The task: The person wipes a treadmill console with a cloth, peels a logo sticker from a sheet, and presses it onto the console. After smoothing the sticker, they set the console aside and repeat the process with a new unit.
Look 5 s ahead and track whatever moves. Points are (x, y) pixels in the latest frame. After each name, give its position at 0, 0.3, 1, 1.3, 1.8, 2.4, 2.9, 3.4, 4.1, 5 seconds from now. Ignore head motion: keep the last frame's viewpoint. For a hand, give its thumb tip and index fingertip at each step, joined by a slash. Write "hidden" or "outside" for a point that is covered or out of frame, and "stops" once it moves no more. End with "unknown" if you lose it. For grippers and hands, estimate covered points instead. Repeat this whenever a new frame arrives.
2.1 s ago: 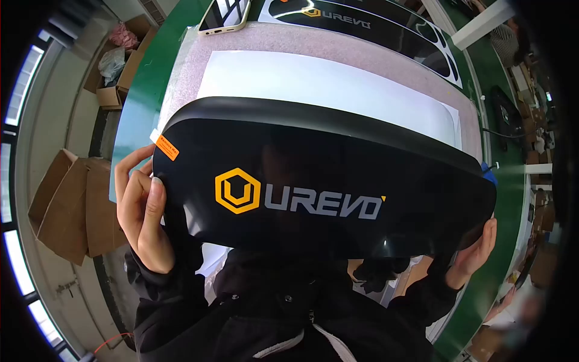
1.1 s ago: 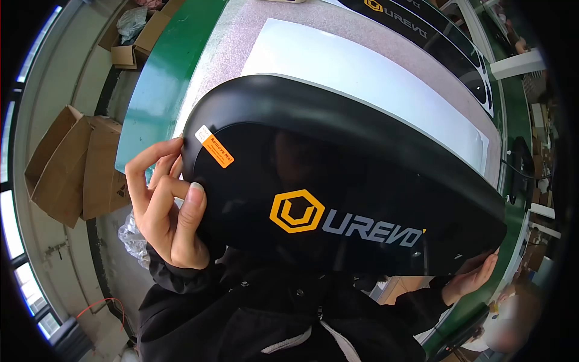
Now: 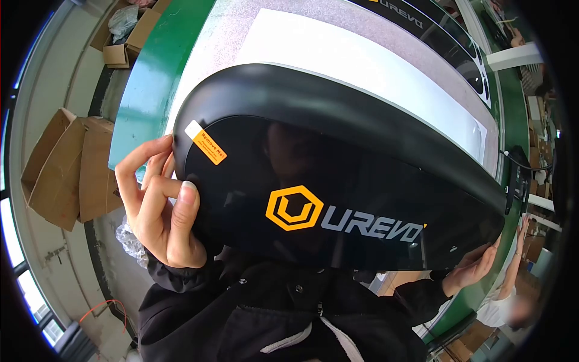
black treadmill console: (353, 172) (349, 173) (351, 168) (350, 166) (350, 164) (355, 159) (354, 169) (386, 185) (436, 199) (457, 208)
black UREVO logo sticker: (357, 201) (357, 200) (361, 195) (363, 197) (364, 196) (374, 190) (361, 201) (378, 219) (427, 223) (447, 225)
left hand: (184, 186)/(187, 197) (184, 186)/(187, 197) (192, 182)/(189, 198) (192, 186)/(189, 199) (192, 184)/(191, 196) (191, 189)/(185, 203) (194, 181)/(189, 199) (178, 182)/(187, 163) (166, 178)/(174, 153) (207, 205)/(203, 172)
right hand: (493, 249)/(499, 234) (494, 250)/(500, 232) (495, 253)/(499, 235) (495, 254)/(499, 236) (494, 257)/(504, 237) (494, 256)/(500, 239) (493, 254)/(499, 238) (493, 245)/(484, 250) stops

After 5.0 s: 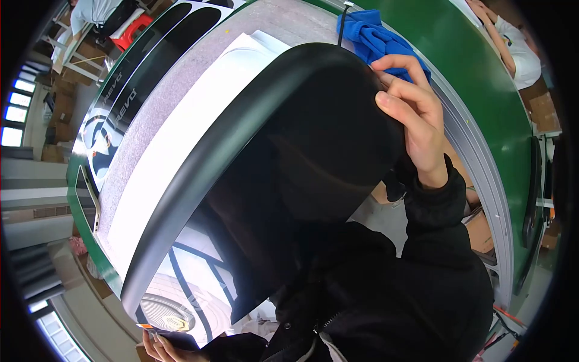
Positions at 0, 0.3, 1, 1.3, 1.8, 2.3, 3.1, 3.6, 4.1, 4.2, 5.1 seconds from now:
black treadmill console: (253, 181) (259, 179) (265, 190) (265, 180) (262, 183) (220, 234) (215, 257) (225, 224) (186, 280) (181, 281) (167, 302)
black UREVO logo sticker: (267, 208) (267, 203) (261, 190) (261, 179) (257, 183) (221, 238) (213, 254) (225, 224) (187, 280) (182, 282) (167, 302)
left hand: (164, 343)/(154, 334) (164, 343)/(153, 331) (148, 328)/(146, 318) (146, 326)/(144, 316) (149, 325)/(145, 315) (150, 321)/(149, 310) (151, 322)/(158, 314) (152, 321)/(156, 314) (153, 322)/(162, 323) (153, 321)/(162, 324) (145, 328)/(153, 321)
right hand: (383, 98)/(390, 113) (379, 99)/(386, 111) (351, 97)/(368, 94) (351, 103)/(382, 88) (373, 158)/(366, 82) (311, 184)/(273, 81) (226, 298)/(175, 235) (187, 337)/(152, 308) (242, 207)/(229, 129) (235, 232)/(213, 151) (164, 325)/(135, 296)

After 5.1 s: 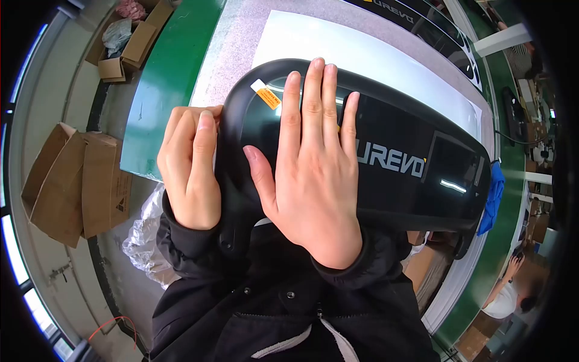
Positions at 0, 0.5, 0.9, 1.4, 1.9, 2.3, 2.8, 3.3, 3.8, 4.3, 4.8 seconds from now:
black treadmill console: (371, 149) (374, 147) (376, 151) (428, 185) (489, 232) (457, 197) (509, 321) (488, 306) (497, 288) (500, 302) (500, 302)
black UREVO logo sticker: (371, 149) (382, 153) (399, 159) (416, 170) (490, 241) (403, 225) (513, 317) (488, 305) (496, 285) hidden hidden
left hand: (201, 115)/(218, 123) (139, 142)/(173, 121) (250, 174)/(224, 116) (264, 175)/(231, 111) (215, 235)/(161, 119) (342, 291)/(339, 174) (362, 200)/(378, 159) (367, 202)/(382, 159) (371, 203)/(381, 160) (369, 201)/(380, 159) (369, 201)/(377, 157)
right hand: (255, 148)/(300, 80) (179, 192)/(158, 144) (360, 239)/(360, 210) (482, 223)/(481, 218) (519, 296)/(528, 268) (471, 349)/(482, 349) outside/(464, 361) (462, 335)/(456, 335) (477, 307)/(465, 305) (509, 200)/(514, 212) (538, 168)/(540, 181)

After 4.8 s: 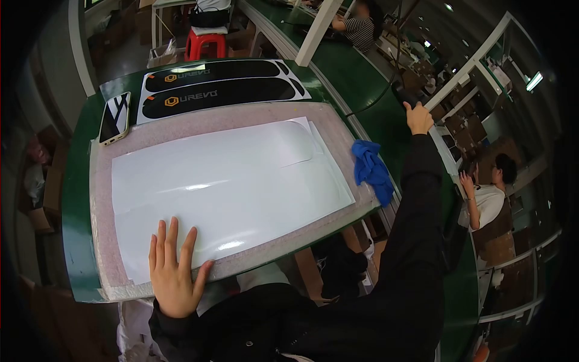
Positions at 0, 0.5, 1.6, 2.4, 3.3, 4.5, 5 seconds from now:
black treadmill console: (409, 97) (438, 104) (475, 166) (242, 181) (230, 197) (226, 189) (226, 199)
blue cloth: (372, 170) (372, 170) (372, 170) (372, 170) (429, 163) (177, 167) (307, 155)
left hand: (208, 261)/(191, 231) (206, 262)/(188, 231) (193, 266)/(181, 237) (101, 251)/(100, 235) (145, 273)/(103, 226) (148, 276)/(100, 232) (147, 275)/(106, 228)
right hand: (406, 102)/(418, 108) (465, 93)/(476, 105) (521, 236)/(519, 231) (426, 168)/(409, 159) (437, 164)/(444, 153) (173, 213)/(156, 186) (282, 172)/(291, 142)

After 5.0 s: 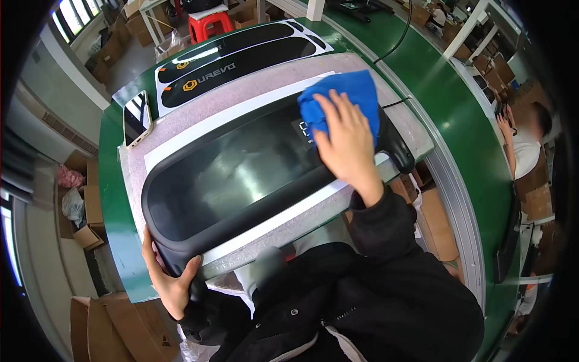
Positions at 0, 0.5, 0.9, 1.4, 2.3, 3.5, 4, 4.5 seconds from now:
black treadmill console: (267, 167) (271, 153) (270, 161) stops
blue cloth: (342, 107) (196, 201) (408, 96) (390, 95) (396, 104) stops
black UREVO logo sticker: (237, 66) (237, 66) (237, 66) (237, 66) (230, 64) (223, 46) (377, 16) (484, 1)
white sticker backing sheet: (240, 74) (240, 74) (240, 74) (239, 74) (237, 73) (210, 61) (234, 60) (251, 85)
left hand: (198, 261)/(149, 225) (187, 263)/(153, 231) (132, 141)/(132, 138) (186, 99)/(160, 98) (159, 96)/(148, 97) (180, 66)/(174, 70) (155, 105)/(158, 82) (163, 91)/(160, 86)
right hand: (320, 129)/(323, 96) (213, 250)/(180, 236) (418, 89)/(418, 67) (393, 108)/(386, 87) (378, 80)/(378, 59) (220, 48)/(223, 41) (443, 26)/(437, 26) unknown

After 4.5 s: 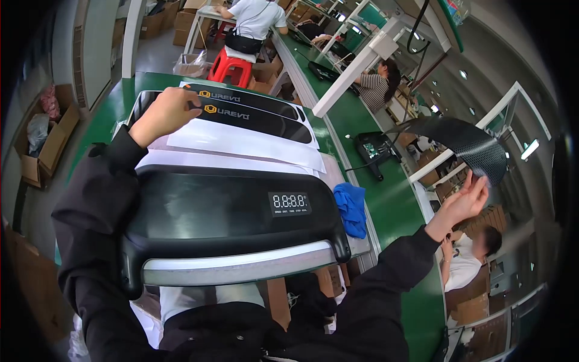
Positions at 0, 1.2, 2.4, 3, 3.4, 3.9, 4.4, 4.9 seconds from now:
black treadmill console: (235, 210) (235, 210) (232, 230) (222, 237) (220, 242) (218, 238) (221, 235) (222, 234)
black UREVO logo sticker: (461, 140) (267, 162) (236, 208) (230, 255) (235, 263) (237, 257) (240, 254) (241, 253)
left hand: (197, 112)/(196, 106) (116, 181)/(129, 169) (119, 208)/(120, 217) (126, 239)/(126, 247) (123, 240)/(123, 250) (121, 242)/(121, 250) stops
right hand: (483, 180)/(480, 181) (386, 192)/(390, 190) (360, 201)/(357, 201) (362, 222)/(359, 221) (366, 229)/(362, 227) (368, 228)/(365, 223) stops

